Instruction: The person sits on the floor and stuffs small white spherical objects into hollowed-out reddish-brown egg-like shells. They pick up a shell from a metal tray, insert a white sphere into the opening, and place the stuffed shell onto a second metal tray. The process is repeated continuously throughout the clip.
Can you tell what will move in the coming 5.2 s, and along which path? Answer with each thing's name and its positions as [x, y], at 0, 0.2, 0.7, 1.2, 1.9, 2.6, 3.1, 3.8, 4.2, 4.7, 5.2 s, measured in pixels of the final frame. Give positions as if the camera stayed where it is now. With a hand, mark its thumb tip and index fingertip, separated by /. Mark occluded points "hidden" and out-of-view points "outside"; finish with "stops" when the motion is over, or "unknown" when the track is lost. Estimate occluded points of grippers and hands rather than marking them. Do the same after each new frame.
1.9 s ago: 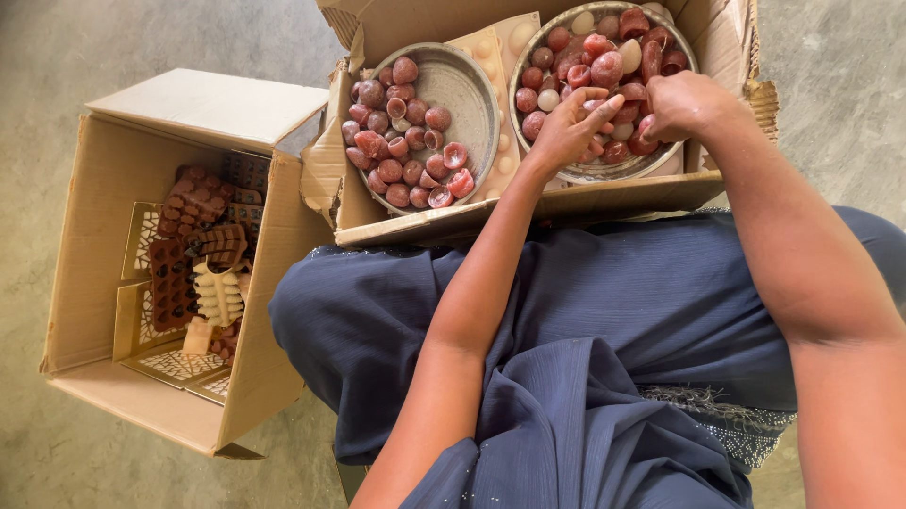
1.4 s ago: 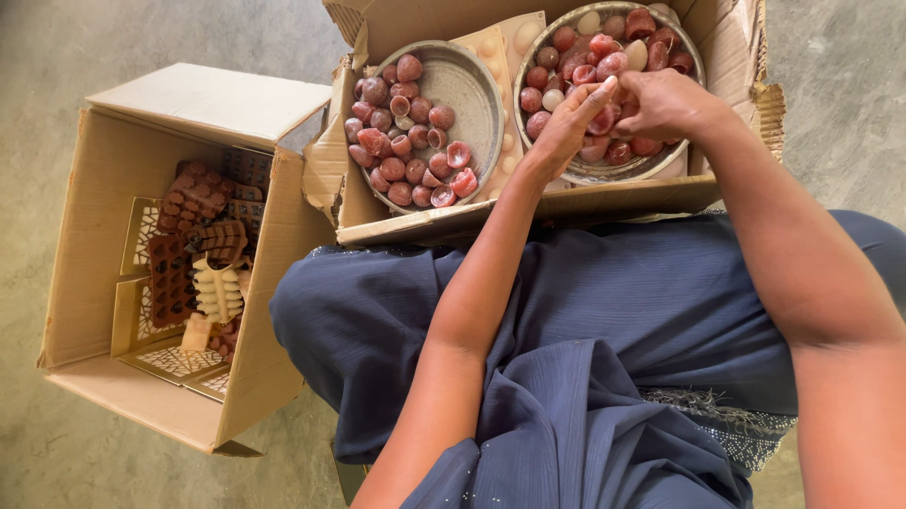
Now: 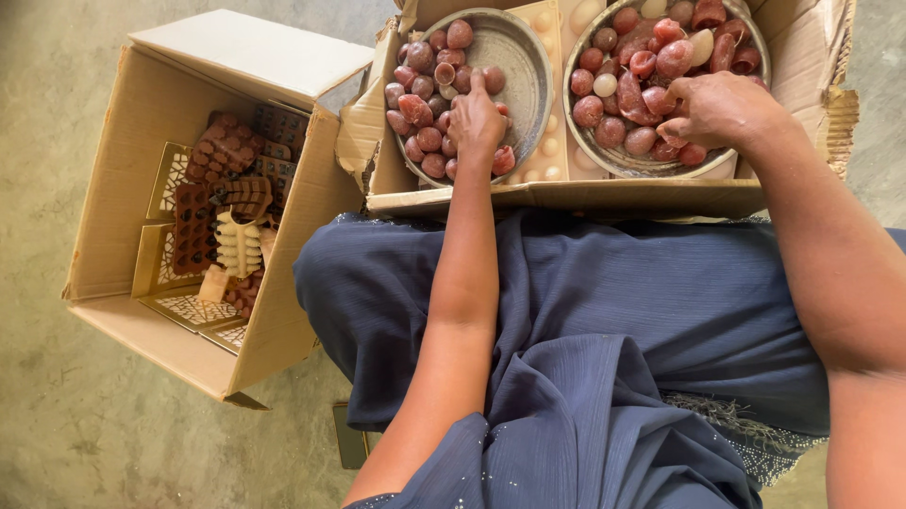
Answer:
round reddish-brown shell: [493, 79] [493, 76] [527, 78] [531, 81] [640, 84] hidden hidden hidden hidden hidden hidden
left hand: [501, 116]/[475, 71] [505, 111]/[475, 60] [532, 101]/[514, 69] [536, 108]/[520, 61] [634, 106]/[644, 60] [598, 77]/[596, 71] [597, 73]/[595, 66] [628, 77]/[598, 40] [493, 88]/[462, 67] [469, 113]/[453, 73] [483, 121]/[482, 63]
right hand: [665, 131]/[676, 102] [666, 131]/[677, 100] [667, 131]/[675, 100] [665, 133]/[677, 104] [661, 88]/[654, 63] [614, 114]/[618, 66] [625, 107]/[605, 85] [615, 91]/[608, 54] [646, 90]/[648, 56] [663, 97]/[670, 64] [654, 96]/[662, 70]

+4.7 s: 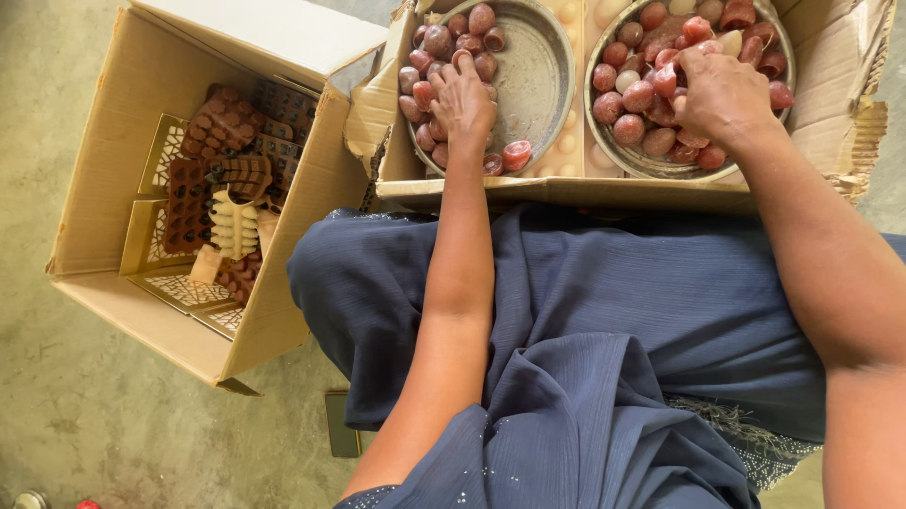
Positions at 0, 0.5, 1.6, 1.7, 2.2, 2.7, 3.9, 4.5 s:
left hand: [477, 102]/[463, 59] [491, 111]/[494, 51] [547, 116]/[548, 45] [555, 109]/[563, 42] [636, 91]/[645, 62] [646, 85]/[636, 53] [641, 94]/[639, 57] [516, 121]/[494, 86]
right hand: [677, 97]/[686, 65] [669, 96]/[679, 70] [651, 94]/[653, 65] [645, 94]/[652, 69] [638, 83]/[641, 54] [679, 109]/[689, 80] [669, 98]/[663, 74] [725, 154]/[732, 137]

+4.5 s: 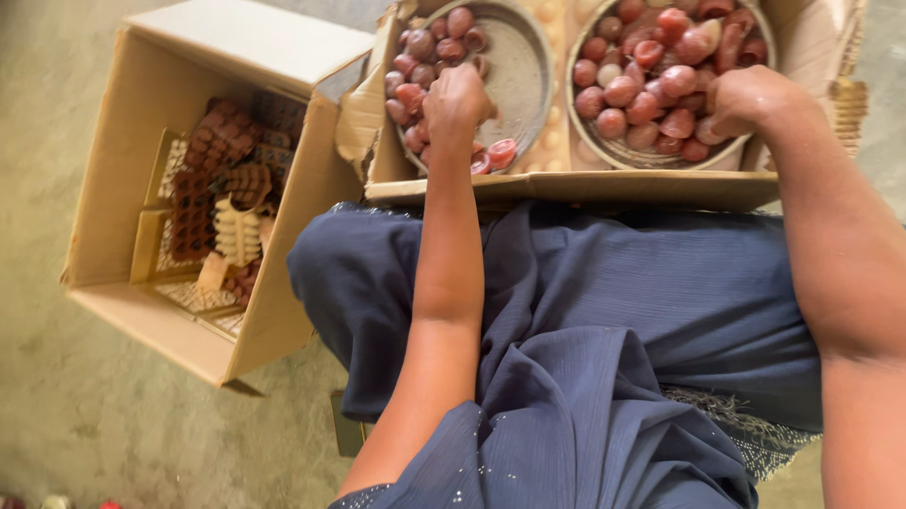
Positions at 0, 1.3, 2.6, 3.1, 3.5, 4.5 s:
small white ball: hidden hidden [538, 69] [606, 54] hidden hidden
hollow red shell: [501, 153] [536, 105] [536, 42] [529, 41] hidden hidden
left hand: [499, 118]/[475, 85] [545, 109]/[533, 87] [563, 42]/[563, 28] [556, 41]/[558, 26] [601, 59]/[609, 37] [569, 32]/[593, 37]
right hand: [711, 138]/[717, 120] [671, 106]/[683, 75] [602, 82]/[610, 43] [627, 89]/[637, 58] [613, 52]/[608, 26] [607, 55]/[597, 17]

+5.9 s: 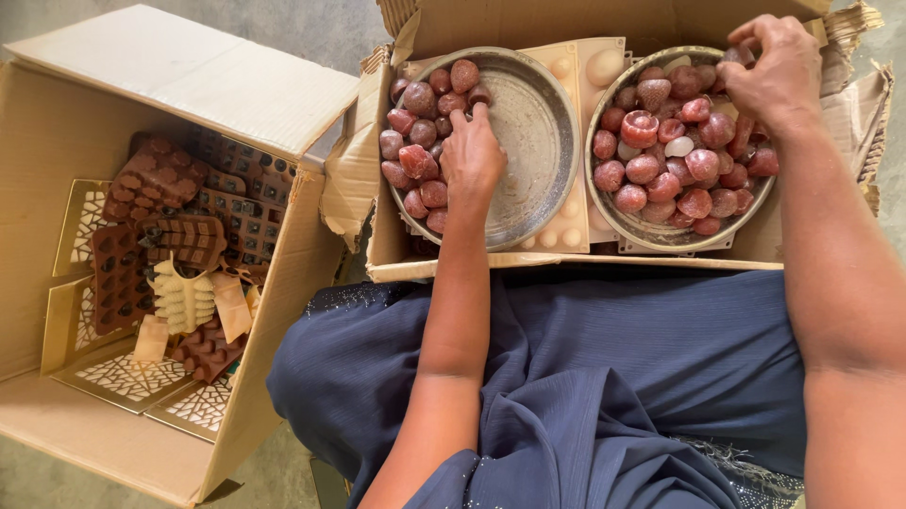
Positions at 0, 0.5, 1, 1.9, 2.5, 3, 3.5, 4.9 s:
left hand: [500, 153]/[482, 113] [506, 142]/[491, 110] [615, 169]/[627, 92] [638, 162]/[642, 92] [618, 137]/[615, 92] [652, 161]/[658, 121] [617, 127]/[612, 91] [457, 202]/[407, 121]
right hand: [731, 71]/[733, 56] [647, 117]/[662, 99] [654, 142]/[631, 102] [693, 99]/[702, 86] [693, 107]/[684, 97] [705, 106]/[715, 87] [700, 139]/[719, 122] [480, 185]/[463, 136]

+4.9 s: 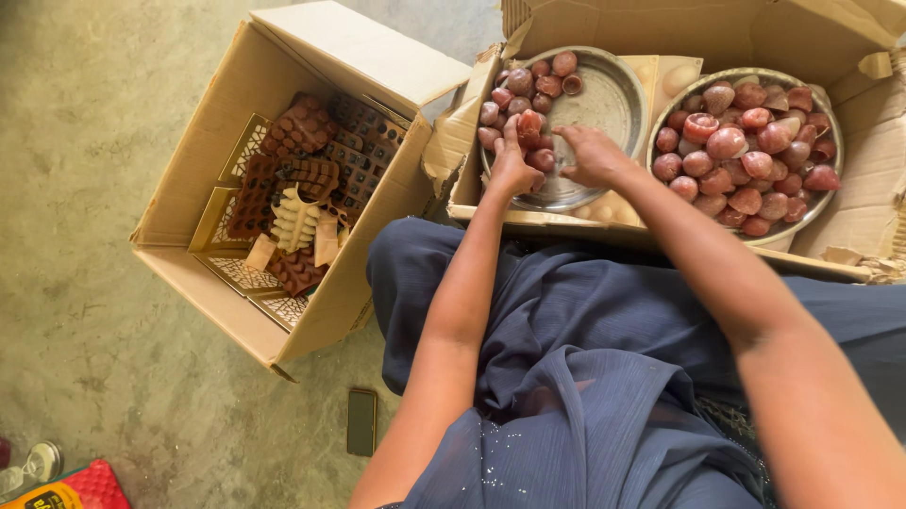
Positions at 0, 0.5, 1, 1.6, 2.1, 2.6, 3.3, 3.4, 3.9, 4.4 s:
handful of red shells: [534, 139] [543, 136] [584, 131] [673, 138] [657, 139] [658, 134] [613, 109] [605, 106] [608, 106] [627, 124]
left hand: [538, 185]/[510, 111] [544, 179]/[533, 114] [583, 170]/[582, 104] [642, 108]/[674, 109] [633, 103]/[666, 105] [637, 100]/[666, 102] [583, 84]/[616, 77] [571, 80]/[606, 72] [572, 80]/[606, 73] [604, 88]/[628, 96]
right hand: [562, 172]/[556, 129] [549, 167]/[544, 105] [595, 153]/[585, 107] [753, 129]/[756, 104] [754, 142]/[755, 126] [762, 125]/[781, 104] [717, 116]/[740, 94] [692, 130]/[712, 103] [660, 149]/[669, 141] [671, 151]/[681, 131]

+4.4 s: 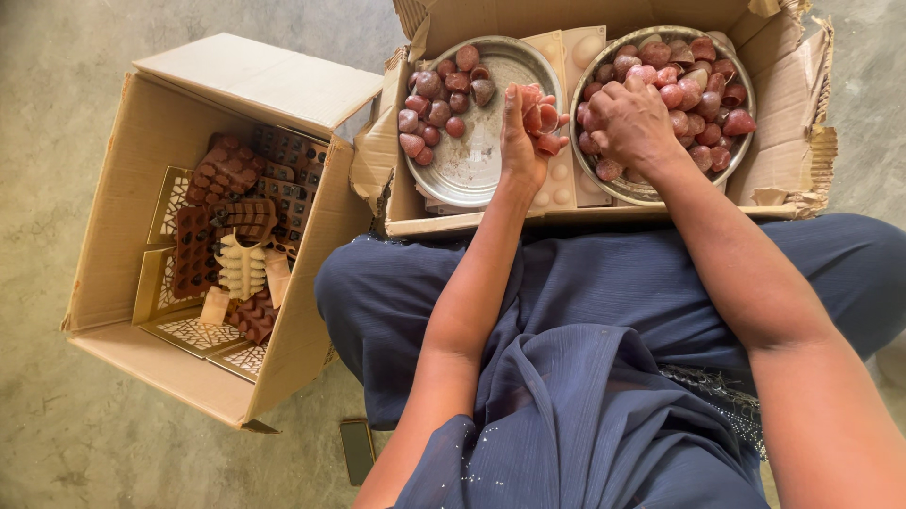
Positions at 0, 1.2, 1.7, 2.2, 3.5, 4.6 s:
handful of red shells: [541, 120] [592, 131] [601, 138] [611, 149] [600, 144] hidden
left hand: [507, 91]/[537, 90] [598, 106]/[602, 110] [610, 113]/[611, 119] [635, 125]/[633, 136] [611, 116]/[609, 112] [655, 76]/[636, 78]
right hand: [593, 136]/[598, 114] [681, 143]/[720, 134] [682, 133]/[712, 135] [639, 144]/[629, 115] [622, 191]/[630, 172] [687, 108]/[674, 69]

